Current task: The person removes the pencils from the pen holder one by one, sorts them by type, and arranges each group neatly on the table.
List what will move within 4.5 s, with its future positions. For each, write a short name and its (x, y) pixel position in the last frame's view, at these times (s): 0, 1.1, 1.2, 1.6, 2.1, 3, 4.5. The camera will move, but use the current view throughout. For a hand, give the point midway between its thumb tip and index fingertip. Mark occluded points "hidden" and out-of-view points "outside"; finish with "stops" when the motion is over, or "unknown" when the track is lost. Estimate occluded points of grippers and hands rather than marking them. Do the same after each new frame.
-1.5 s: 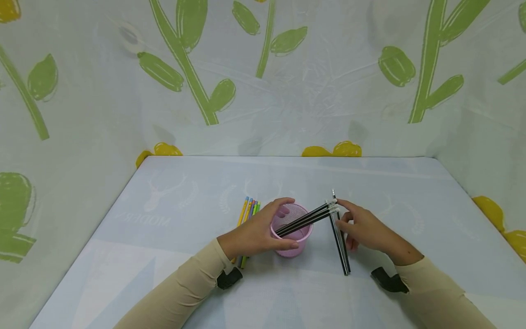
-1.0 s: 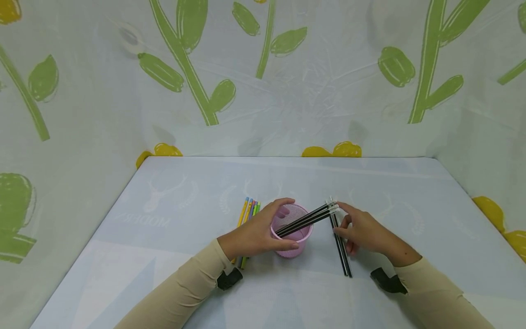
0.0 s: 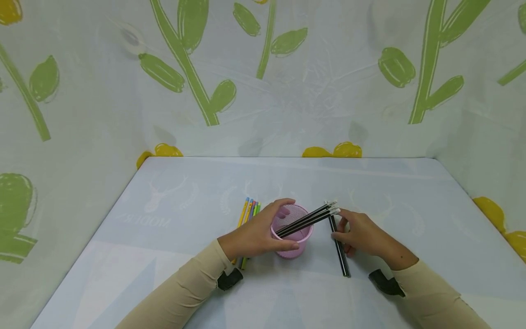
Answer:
black pencil with white tip: (310, 224) (310, 224) (310, 224) (310, 224) (310, 225) (327, 218) (358, 218)
right hand: (332, 232) (322, 228) (322, 227) (318, 228) (318, 227) (335, 215) (354, 192)

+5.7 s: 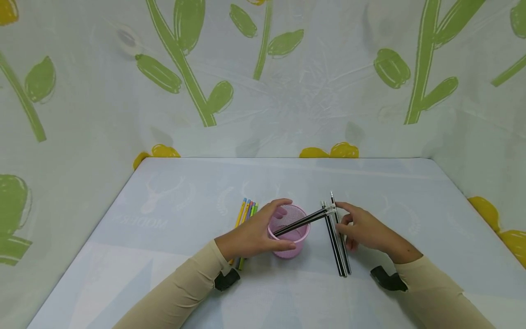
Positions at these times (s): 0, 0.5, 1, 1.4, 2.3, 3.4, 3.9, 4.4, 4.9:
black pencil with white tip: (305, 222) (305, 222) (305, 222) (305, 222) (305, 222) (306, 225) (311, 223) (321, 217) (344, 209)
right hand: (333, 216) (333, 219) (333, 222) (332, 224) (318, 225) (315, 226) (318, 220) (332, 208) (361, 196)

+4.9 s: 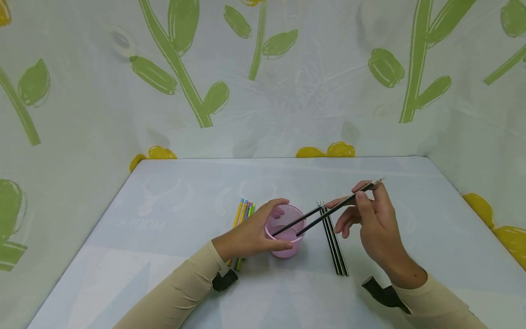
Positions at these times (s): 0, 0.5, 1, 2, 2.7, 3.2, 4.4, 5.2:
black pencil with white tip: (339, 207) (362, 209) (351, 216) (345, 231) (342, 235) (342, 237) (343, 242) (343, 242)
right hand: (356, 194) (371, 182) (349, 184) (334, 208) (332, 214) (330, 218) (322, 216) (308, 222)

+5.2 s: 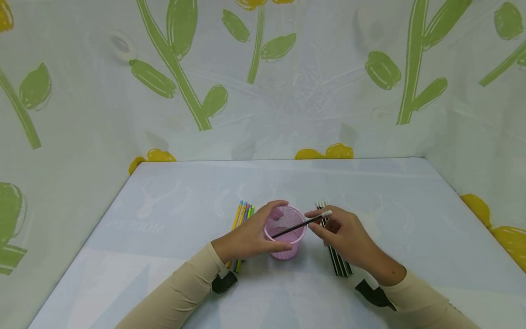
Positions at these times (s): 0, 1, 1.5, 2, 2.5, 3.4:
black pencil with white tip: (302, 225) (303, 227) (309, 221) (324, 215) (358, 199) (345, 231)
right hand: (307, 224) (305, 230) (312, 222) (326, 212) (359, 189) (336, 214)

